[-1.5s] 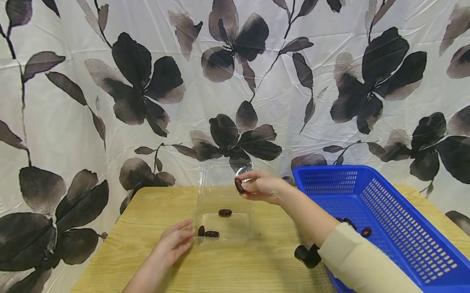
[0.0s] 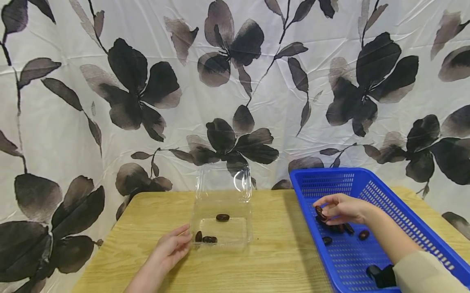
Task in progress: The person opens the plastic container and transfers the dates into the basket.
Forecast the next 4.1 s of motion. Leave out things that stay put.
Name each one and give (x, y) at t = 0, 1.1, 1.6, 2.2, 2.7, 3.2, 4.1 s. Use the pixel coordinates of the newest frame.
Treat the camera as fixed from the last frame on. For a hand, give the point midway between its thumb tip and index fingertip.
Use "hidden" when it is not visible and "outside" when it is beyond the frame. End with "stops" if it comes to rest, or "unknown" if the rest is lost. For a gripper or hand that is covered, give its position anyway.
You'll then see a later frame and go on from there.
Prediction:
dark red date: (320, 212) (331, 233) stops
right hand: (308, 210) (323, 228) (314, 203) (282, 179) (249, 182) (221, 209) (215, 220)

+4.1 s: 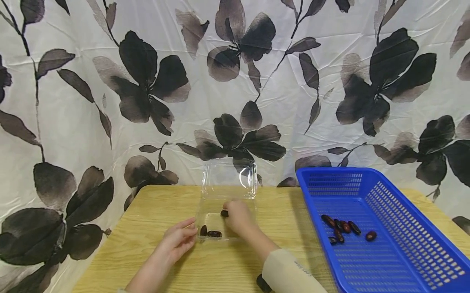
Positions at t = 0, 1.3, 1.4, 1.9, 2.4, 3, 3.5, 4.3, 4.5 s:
dark red date: (225, 213) (225, 214) (226, 213) (227, 207) (233, 197) (249, 188) (269, 185) (304, 194) (311, 194)
right hand: (221, 215) (216, 212) (217, 210) (218, 203) (223, 194) (239, 185) (259, 180) (290, 188) (298, 189)

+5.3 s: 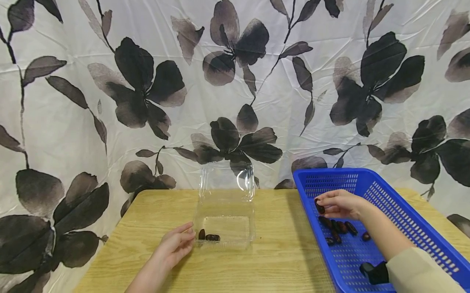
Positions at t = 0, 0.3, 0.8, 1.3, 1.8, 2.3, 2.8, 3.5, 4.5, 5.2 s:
dark red date: (319, 206) (322, 213) (323, 222) (323, 223) stops
dark red date: (213, 238) (213, 238) (213, 238) (213, 238) (213, 238) (213, 238) (213, 238) (213, 238) (210, 236) (213, 225)
right hand: (307, 201) (308, 209) (310, 218) (313, 216) (305, 187) (272, 182) (241, 196) (214, 229) (207, 235) (205, 224)

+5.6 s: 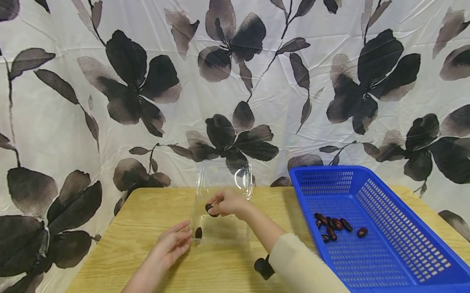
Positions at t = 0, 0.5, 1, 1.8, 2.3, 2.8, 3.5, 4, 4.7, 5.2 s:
dark red date: (211, 210) (223, 192) (250, 177) (293, 184) (308, 193) (315, 207) hidden hidden hidden hidden
right hand: (202, 209) (214, 190) (240, 175) (280, 179) (295, 190) (303, 205) (301, 200) (288, 173) (238, 189) (210, 218)

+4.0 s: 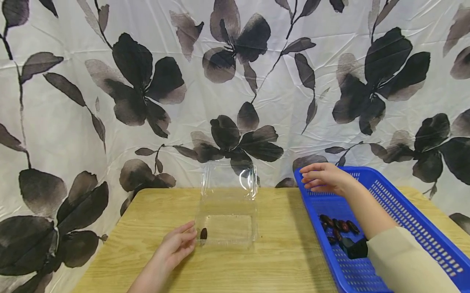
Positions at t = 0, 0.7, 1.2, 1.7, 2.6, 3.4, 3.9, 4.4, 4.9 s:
dark red date: (203, 234) (203, 234) (203, 234) (203, 234) (205, 233) (209, 221) (211, 210) (226, 194) (252, 180)
right hand: (293, 174) (243, 191) (215, 219) (201, 233) (198, 232) (201, 218) (205, 206) (219, 190) (245, 176)

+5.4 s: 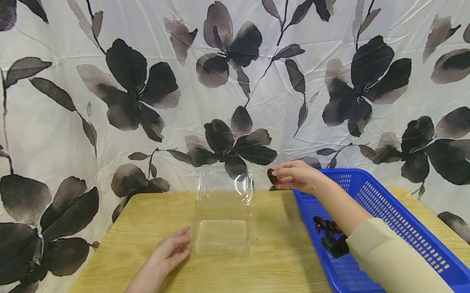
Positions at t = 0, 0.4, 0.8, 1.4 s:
dark red date: (272, 176) (293, 178) (308, 189) (325, 206)
right hand: (265, 172) (284, 175) (299, 185) (314, 204)

